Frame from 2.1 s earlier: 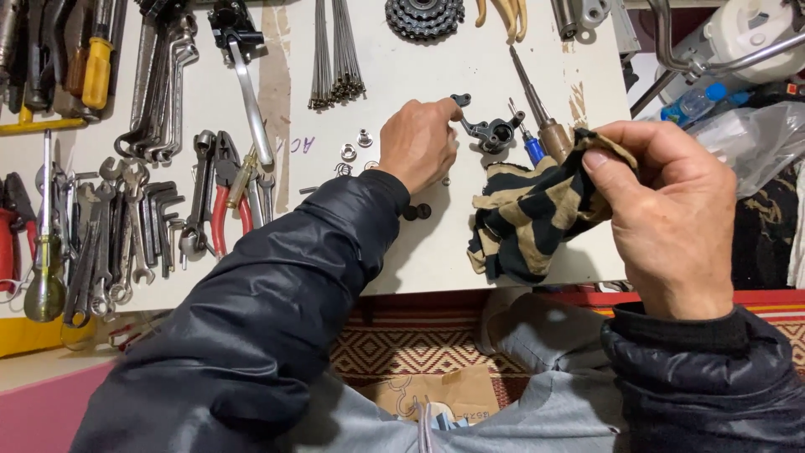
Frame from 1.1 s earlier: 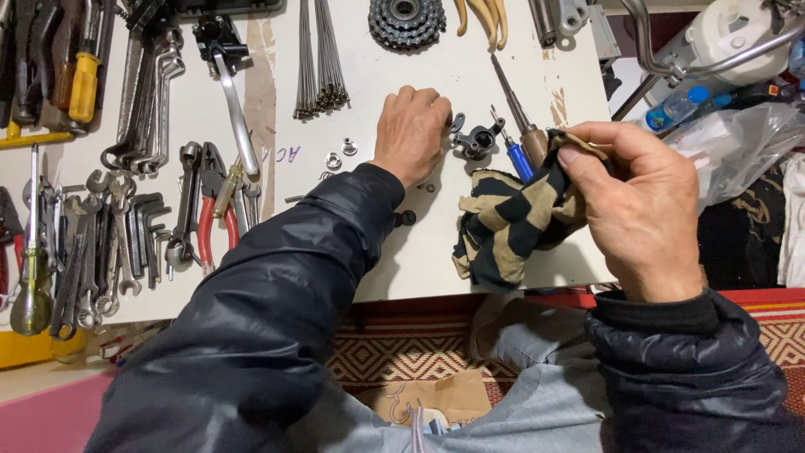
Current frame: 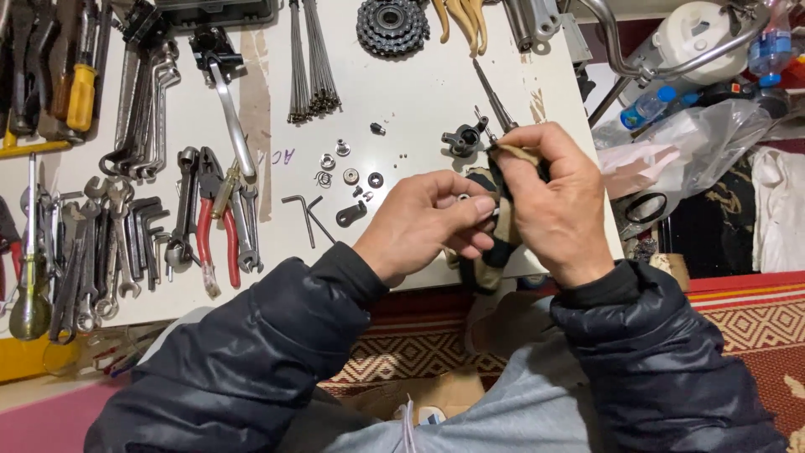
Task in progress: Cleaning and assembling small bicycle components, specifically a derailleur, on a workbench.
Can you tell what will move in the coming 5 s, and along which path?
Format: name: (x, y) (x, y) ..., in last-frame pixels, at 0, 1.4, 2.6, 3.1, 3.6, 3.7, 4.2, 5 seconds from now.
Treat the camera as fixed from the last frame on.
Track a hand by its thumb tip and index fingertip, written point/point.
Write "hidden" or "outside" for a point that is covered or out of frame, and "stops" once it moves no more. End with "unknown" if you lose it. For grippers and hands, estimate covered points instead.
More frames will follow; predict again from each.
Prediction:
black and tan patterned rag: (498, 226) (511, 197) (503, 221) (507, 241) (508, 234) (512, 240) (484, 214) (493, 209)
flat dark derailleur cage plate: (478, 206) (484, 186) (480, 206) (488, 220) (489, 218) (491, 217) (467, 180) (468, 183)
left hand: (491, 205)/(488, 207) (474, 186)/(470, 192) (484, 197)/(479, 202) (485, 203)/(488, 211) (485, 199)/(489, 211) (488, 199)/(492, 210) (465, 182)/(473, 172) (475, 200)/(465, 184)
right hand: (505, 154)/(501, 150) (538, 145)/(529, 142) (506, 161)/(512, 163) (532, 160)/(512, 177) (531, 165)/(518, 171) (532, 155)/(521, 172) (492, 161)/(486, 139) (486, 167)/(492, 165)

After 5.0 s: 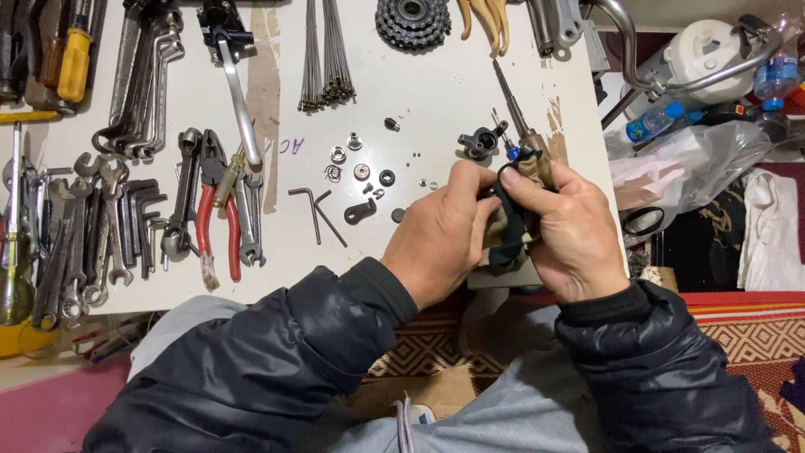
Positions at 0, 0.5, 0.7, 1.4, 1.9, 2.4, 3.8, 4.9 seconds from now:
black and tan patterned rag: (509, 216) (498, 219) (488, 223) (501, 216) (499, 219) (501, 220) (509, 206) (509, 225)
flat dark derailleur cage plate: (488, 189) (475, 180) (471, 180) (478, 172) (483, 179) (489, 185) (482, 196) (500, 185)
left hand: (494, 207)/(485, 189) (478, 193)/(467, 172) (472, 194)/(467, 175) (469, 183)/(466, 162) (482, 206)/(483, 183) (492, 200)/(491, 162) (483, 184)/(489, 154) (487, 195)/(502, 182)
right hand: (506, 173)/(512, 172) (499, 168)/(510, 164) (492, 186)/(483, 177) (522, 167)/(509, 157) (501, 168)/(491, 165) (518, 168)/(509, 164) (533, 157)/(542, 150) (525, 175)/(523, 171)

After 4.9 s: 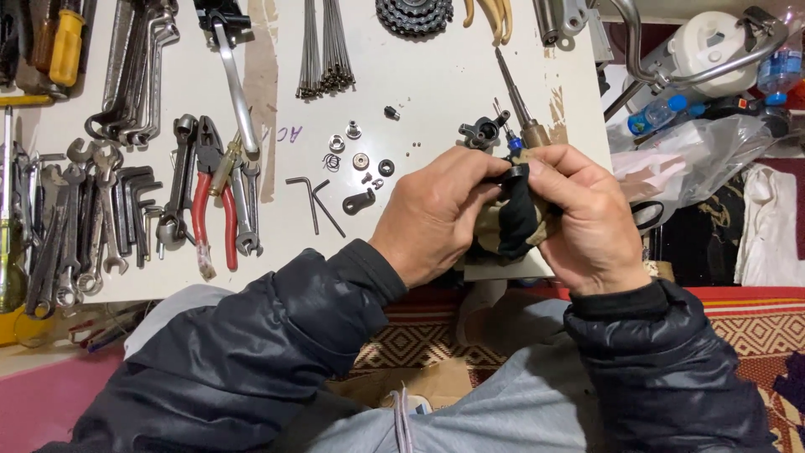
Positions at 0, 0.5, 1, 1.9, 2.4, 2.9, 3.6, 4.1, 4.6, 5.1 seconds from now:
black and tan patterned rag: (513, 216) (519, 221) (504, 228) (516, 215) (506, 226) (505, 230) (511, 223) (517, 217) (530, 206) (532, 204)
flat dark derailleur cage plate: (506, 175) (506, 168) (487, 192) (504, 193) hidden hidden (508, 212) (497, 211) (510, 197) (508, 195)
left hand: (492, 185)/(508, 173) (497, 183)/(504, 176) (502, 209)/(506, 182) (505, 221)/(513, 186) (501, 219)/(510, 191) (501, 220)/(498, 210) (510, 244)/(515, 203) (502, 234)/(506, 198) (499, 230)/(512, 197) (498, 230)/(516, 209)
right hand: (530, 166)/(528, 161) (540, 170)/(533, 163) (511, 169)/(509, 159) (528, 165)/(527, 160) (509, 186)/(500, 183) (505, 194)/(503, 192) (532, 169)/(536, 172) (515, 178)/(515, 174) (553, 151)/(548, 149) (569, 150)/(556, 145)

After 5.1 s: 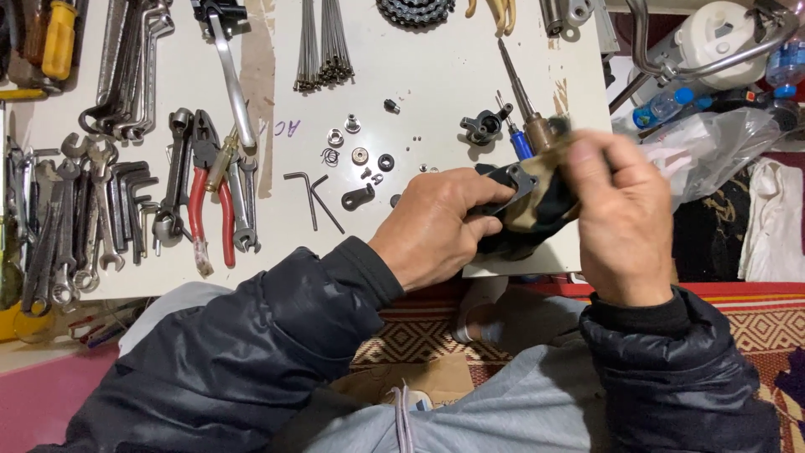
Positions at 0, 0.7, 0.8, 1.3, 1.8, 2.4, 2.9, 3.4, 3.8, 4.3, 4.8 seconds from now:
black and tan patterned rag: (536, 201) (526, 209) (522, 209) (529, 213) (550, 202) (549, 217) (563, 209) (543, 205) (542, 195) (536, 200) (541, 204)
flat dark derailleur cage plate: (511, 193) hidden hidden hidden (533, 203) (519, 189) (515, 189) (517, 192) (518, 195) (520, 198) (528, 215)
left hand: (501, 228)/(519, 207) (497, 236)/(518, 218) (506, 243)/(523, 220) (504, 235)/(522, 233) (511, 228)/(525, 206) (504, 212)/(510, 191) (500, 210)/(508, 192) (493, 213)/(535, 190) (497, 213)/(531, 208) (508, 209)/(522, 193) (515, 223)/(533, 211)
right hand: (575, 147)/(561, 141) (529, 188)/(529, 173) (530, 181)/(534, 185) (527, 183)/(538, 174) (591, 141)/(545, 141) (569, 191)/(567, 177) (621, 195)/(586, 154) (546, 196)/(569, 179) (545, 195)/(570, 180) (562, 186)/(551, 137) (538, 192)/(537, 167)

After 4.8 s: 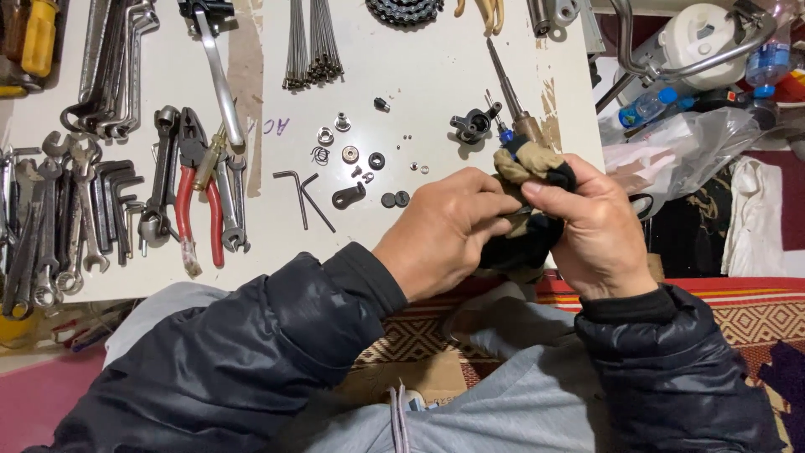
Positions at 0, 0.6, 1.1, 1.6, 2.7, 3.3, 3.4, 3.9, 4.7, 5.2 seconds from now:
black and tan patterned rag: (528, 201) (537, 192) (518, 217) (508, 236) (530, 215) (534, 215) (541, 207) (537, 181) (526, 179) (516, 179)
flat dark derailleur cage plate: (516, 211) (500, 202) (502, 213) (491, 207) (517, 213) (523, 207) (519, 192) (515, 199) (514, 209) (506, 208)
left hand: (503, 220)/(521, 208) (500, 201)/(499, 202) (513, 230)/(495, 204) (496, 225)/(483, 203) (499, 203)/(498, 198) (500, 204)/(502, 204) (495, 196)/(496, 197) (499, 199)/(497, 208) (507, 206)/(514, 207) (501, 199)/(513, 202)
right hand: (525, 189)/(524, 164) (576, 154)/(562, 126) (516, 191)/(507, 167) (517, 221)/(493, 200) (548, 175)/(522, 160) (556, 168)/(534, 156) (571, 159)/(549, 141) (541, 193)/(554, 167) (533, 188)/(542, 164) (528, 192)/(532, 162)

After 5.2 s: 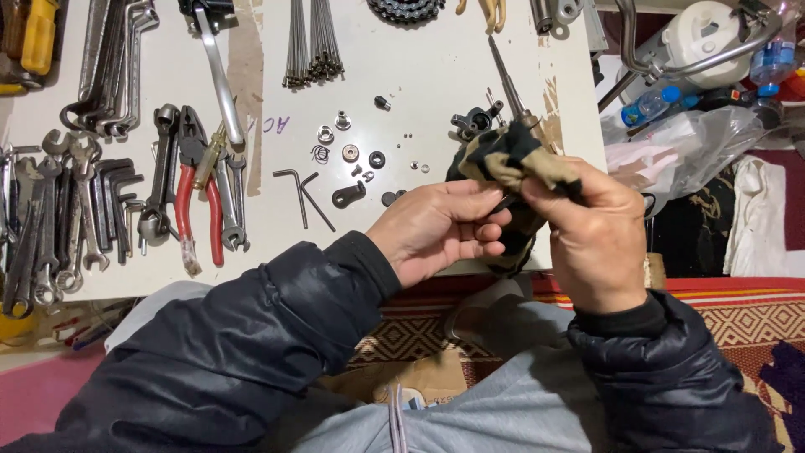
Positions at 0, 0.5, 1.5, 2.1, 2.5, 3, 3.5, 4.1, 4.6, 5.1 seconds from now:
black and tan patterned rag: (513, 174) (526, 167) (512, 198) (510, 194) (514, 199) (519, 200) (507, 185) (504, 179) (513, 173) (508, 182)
flat dark derailleur cage plate: (503, 203) (526, 195) hidden hidden (493, 176) hidden hidden (507, 203) (508, 195) (501, 206)
left hand: (498, 194)/(511, 197) (504, 205)/(519, 202) (490, 171)/(481, 162) (492, 175)/(481, 191) (495, 179)/(498, 204) (492, 196)/(498, 212) (505, 202)/(508, 213) (503, 213)/(509, 224) (502, 212)/(507, 196) (496, 218)/(513, 203)
right hand: (525, 186)/(529, 157) (571, 152)/(551, 125) (501, 202)/(521, 180) (507, 204)/(529, 175) (516, 210)/(528, 176) (527, 191)/(528, 171) (514, 178)/(519, 169) (521, 178)/(528, 178) (531, 170)/(538, 154) (518, 184)/(516, 173)

